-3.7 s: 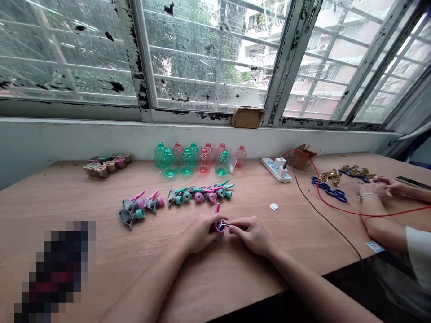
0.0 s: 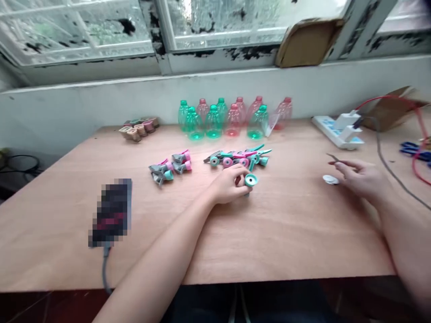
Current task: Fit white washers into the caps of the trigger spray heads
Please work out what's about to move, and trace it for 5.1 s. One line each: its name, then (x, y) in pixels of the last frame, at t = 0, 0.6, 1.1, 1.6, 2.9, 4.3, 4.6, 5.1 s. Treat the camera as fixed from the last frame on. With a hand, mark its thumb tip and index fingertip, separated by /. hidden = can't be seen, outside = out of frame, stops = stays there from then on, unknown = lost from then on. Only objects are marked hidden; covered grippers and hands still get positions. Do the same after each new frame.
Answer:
metal tweezers: hidden (269, 184) (264, 189) (266, 190) (260, 188) (254, 189) (255, 188) (258, 184)
white washer: (251, 180) (252, 185) (255, 188) (253, 189) (247, 189) (245, 182) stops
left hand: (251, 189)/(253, 183) (249, 191)/(255, 186) (249, 194)/(253, 190) (247, 193)/(256, 189) (251, 196)/(246, 193) (249, 188)/(241, 189) (247, 186)/(240, 188) (242, 186)/(244, 186)

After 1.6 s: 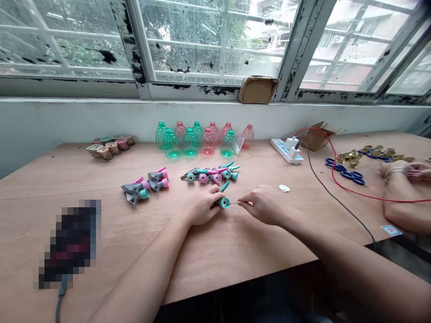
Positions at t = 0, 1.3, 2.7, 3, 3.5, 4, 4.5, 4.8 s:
metal tweezers: (236, 203) (231, 202) (227, 202) (227, 201) (229, 198) (229, 200) stops
teal and grey spray head: (222, 201) (218, 200) (215, 196) stops
white washer: (226, 203) (221, 203) (219, 197) stops
left hand: (221, 207)/(228, 202) (225, 209)/(221, 207) (223, 202)/(216, 204) (221, 201)/(215, 203) (217, 201)/(218, 201) (217, 201)/(221, 200) stops
right hand: (239, 202)/(247, 210) (236, 201)/(243, 208) (230, 204)/(227, 205) (230, 204)/(226, 205) (233, 199)/(230, 201) (234, 202)/(235, 207) stops

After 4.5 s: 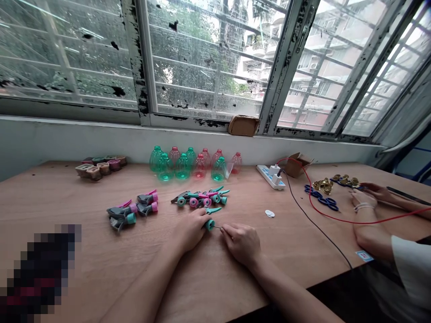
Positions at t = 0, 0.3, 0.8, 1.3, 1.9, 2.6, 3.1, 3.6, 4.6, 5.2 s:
metal tweezers: (220, 228) (219, 227) (221, 225) (220, 230) (220, 228) (221, 226) (224, 223) (223, 226) (213, 239) (278, 202)
white washer: (210, 223) (210, 223) hidden hidden (211, 223) (213, 222) (210, 227) (208, 232) (217, 243) (270, 212)
left hand: (205, 224)/(212, 226) (206, 226)/(213, 225) (210, 230)/(211, 229) (206, 228)/(211, 226) (211, 227)/(214, 226) (214, 226)/(213, 228) (207, 221)/(212, 223) stops
right hand: (224, 230)/(226, 237) (224, 229)/(225, 235) (225, 227)/(226, 231) (223, 232)/(226, 239) (224, 230)/(224, 235) (224, 228)/(223, 235) (228, 224)/(225, 226) (226, 227)/(223, 228) (221, 246)/(215, 244) (269, 208)/(271, 212)

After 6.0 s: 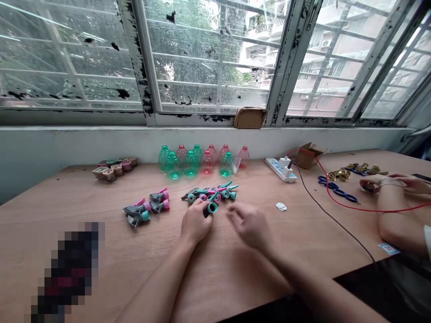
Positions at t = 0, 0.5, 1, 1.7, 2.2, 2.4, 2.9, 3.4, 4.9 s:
metal tweezers: (229, 207) (157, 251) (163, 245) (234, 193) (236, 195) (235, 195) (225, 206) (226, 214) (223, 220)
teal and grey spray head: (210, 206) (212, 207) (215, 208) (175, 200) (150, 195) stops
teal and grey spray head: (191, 196) (191, 196) (191, 196) (191, 196) (192, 196) (193, 190) (211, 213) (213, 217) (212, 218)
white washer: hidden hidden hidden (193, 197) (193, 199) (195, 191) (213, 216) (217, 218) (215, 220)
right hand: (229, 212)/(227, 213) (160, 272)/(173, 245) (160, 273)/(168, 240) (235, 195)/(234, 195) (234, 199)/(233, 199) (235, 198)/(233, 197) (228, 208)/(224, 209) (226, 214)/(225, 214) (223, 218)/(222, 219)

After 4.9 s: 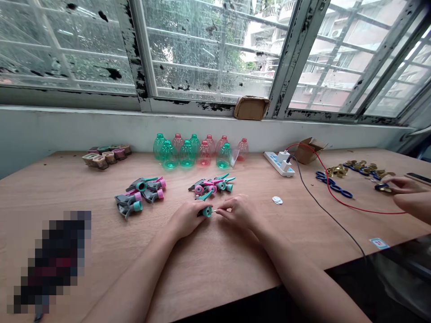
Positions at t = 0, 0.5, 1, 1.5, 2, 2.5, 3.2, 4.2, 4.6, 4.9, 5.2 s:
metal tweezers: (216, 212) (214, 210) (215, 211) (213, 208) (214, 205) (214, 203) (214, 206) (219, 203) (222, 203) (220, 204) (218, 205)
white washer: (209, 212) (208, 211) (206, 210) (205, 205) (205, 202) (204, 204) (207, 206) (211, 206) stops
left hand: (206, 215)/(215, 209) (203, 214)/(212, 207) (206, 214)/(213, 207) (210, 210)/(211, 201) (209, 207)/(208, 199) (204, 207)/(209, 200) (205, 211)/(206, 202) (206, 213)/(212, 206) stops
right hand: (217, 211)/(216, 211) (215, 209)/(218, 211) (216, 210)/(215, 211) (214, 207)/(213, 208) (213, 206)/(212, 206) (216, 204)/(215, 205) (215, 206)/(215, 208) (222, 204)/(221, 206) (222, 204)/(224, 211) stops

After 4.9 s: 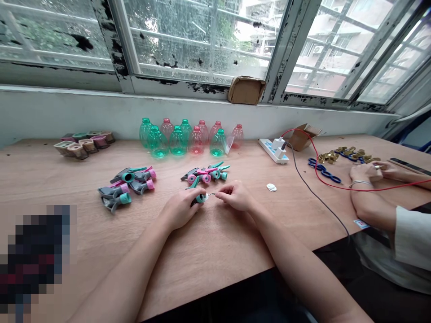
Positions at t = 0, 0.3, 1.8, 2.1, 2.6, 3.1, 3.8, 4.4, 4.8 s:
metal tweezers: (214, 194) (212, 195) (266, 183) (266, 181) (239, 176) (211, 193) (211, 193) (214, 194) (209, 200)
teal and grey spray head: (199, 196) (198, 197) (196, 195) (197, 195) (166, 174) (126, 186) stops
pink and grey spray head: (191, 178) (191, 178) (191, 178) (191, 178) (191, 178) (191, 178) (192, 178) (186, 189) (196, 199)
white washer: (206, 196) (206, 197) (269, 185) (268, 184) (270, 186) stops
left hand: (199, 203)/(207, 195) (200, 203)/(207, 194) (199, 202)/(203, 191) (199, 203)/(204, 192) (175, 182)/(181, 171) (147, 181)/(144, 173) (184, 190)/(195, 175) (185, 194)/(192, 185) (196, 207)/(204, 199)
right hand: (215, 195)/(218, 200) (215, 196)/(219, 202) (268, 189)/(268, 179) (267, 189)/(265, 182) (241, 181)/(240, 181) (214, 197)/(210, 195) (214, 196)/(212, 197) (214, 197)/(212, 197) (211, 202)/(208, 201)

